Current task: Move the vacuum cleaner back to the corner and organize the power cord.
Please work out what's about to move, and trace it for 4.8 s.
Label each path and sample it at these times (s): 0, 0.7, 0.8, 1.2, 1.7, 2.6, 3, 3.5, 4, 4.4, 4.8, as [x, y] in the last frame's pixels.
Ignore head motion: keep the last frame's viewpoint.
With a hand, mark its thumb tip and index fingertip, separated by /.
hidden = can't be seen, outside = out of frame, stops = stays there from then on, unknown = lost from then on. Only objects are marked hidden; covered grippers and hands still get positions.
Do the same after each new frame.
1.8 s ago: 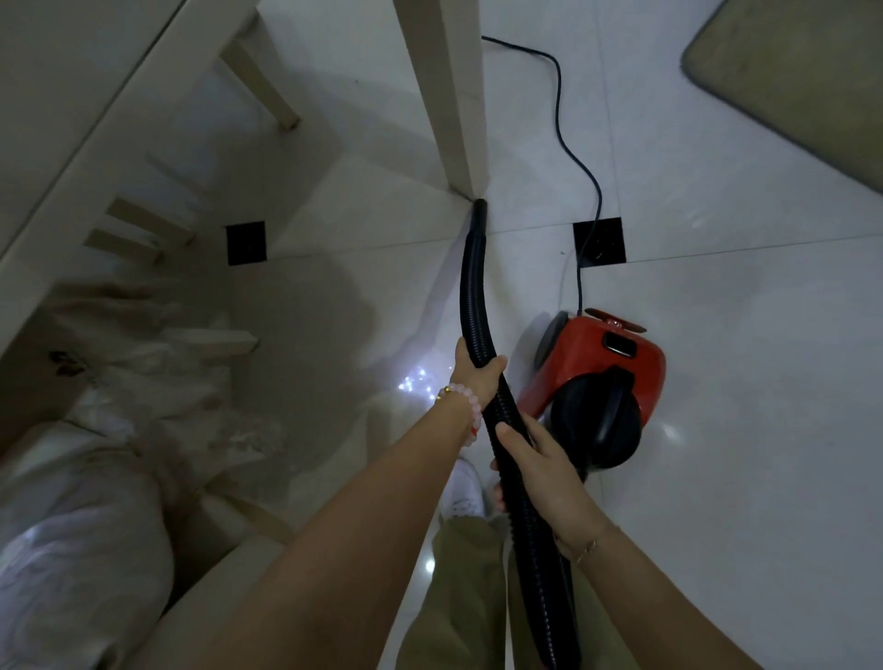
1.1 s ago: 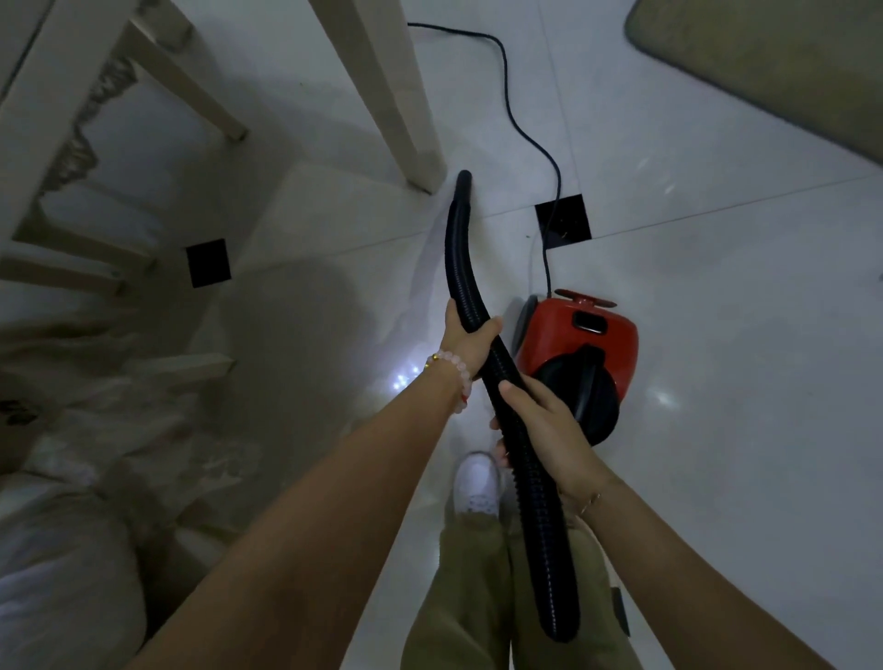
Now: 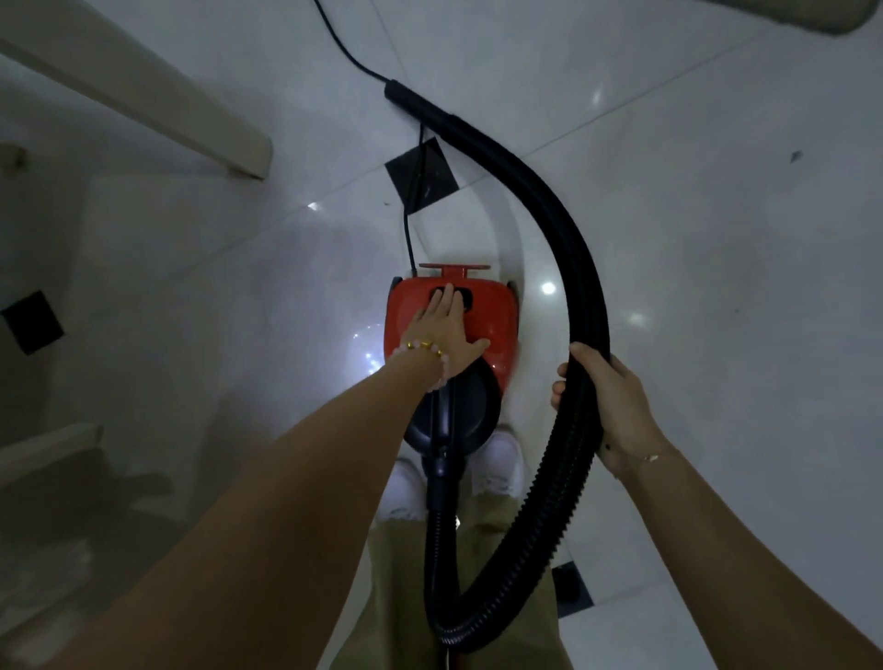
red canister vacuum cleaner: [453, 359] [453, 359] [444, 368] [427, 389] hidden hidden hidden hidden hidden hidden hidden
black ribbed vacuum hose: [588, 338] [579, 365] [582, 374] [813, 490] hidden hidden hidden hidden hidden hidden hidden
left hand: [487, 337]/[455, 285] [461, 363]/[440, 321] [459, 372]/[433, 326] [448, 380]/[457, 403] unknown
right hand: [568, 339]/[563, 348] [558, 361]/[551, 367] [559, 365]/[553, 370] [726, 381]/[699, 382] unknown

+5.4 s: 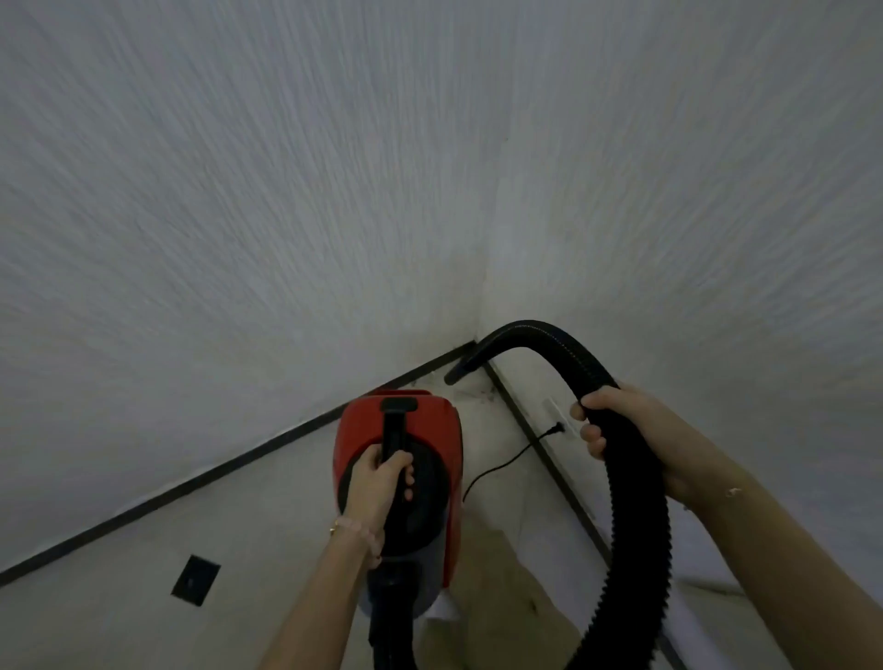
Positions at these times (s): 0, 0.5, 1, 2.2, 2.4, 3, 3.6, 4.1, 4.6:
red canister vacuum cleaner: [399, 486] [422, 447] [455, 428] [469, 404] stops
black ribbed vacuum hose: [631, 456] [546, 398] [547, 394] [539, 364] [540, 367] [558, 381] stops
left hand: [408, 456]/[409, 460] [434, 405]/[430, 405] [461, 392]/[459, 399] [481, 381]/[479, 385] [477, 383]/[479, 388] [419, 416]/[429, 414] [365, 445]/[370, 451] [374, 492]/[378, 495] [374, 591]/[389, 592]
right hand: [571, 400]/[569, 393] [508, 359]/[504, 336] [517, 379]/[513, 355] [519, 359]/[519, 331] [521, 359]/[528, 342] [528, 381]/[523, 382] [500, 540]/[494, 536] [385, 663]/[393, 663] [376, 624]/[387, 625]

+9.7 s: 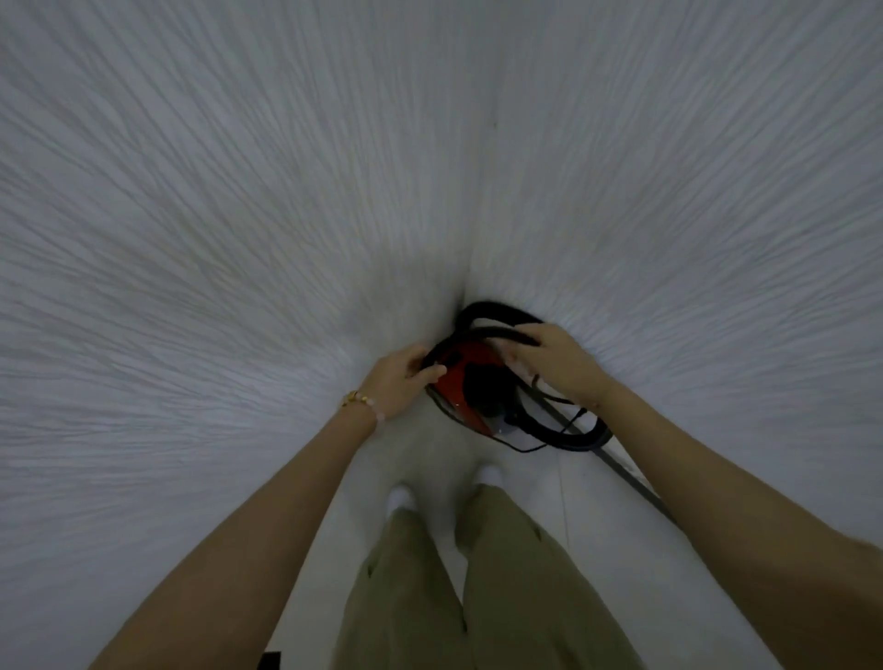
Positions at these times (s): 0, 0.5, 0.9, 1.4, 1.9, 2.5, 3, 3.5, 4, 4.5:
black power cord: [486, 333] [484, 360] [505, 366] [502, 367] [477, 423] [455, 438] [445, 442] [447, 451] [446, 437] [441, 429]
left hand: [444, 364]/[433, 378] [451, 341]/[456, 352] [458, 370]/[457, 354] [472, 412]/[462, 428] [439, 425]/[437, 411] [430, 428]/[438, 425] [423, 469]/[443, 455] [447, 434]/[446, 433] [437, 415]/[436, 421] [430, 402]/[425, 405]
right hand: [494, 338]/[497, 361] [452, 392]/[470, 369] [483, 364]/[477, 388] [491, 345]/[499, 366] [452, 395]/[461, 406] [430, 407]/[429, 434] [427, 435]/[432, 439] [435, 451]/[429, 446] [434, 440]/[450, 434] [439, 435]/[447, 424]

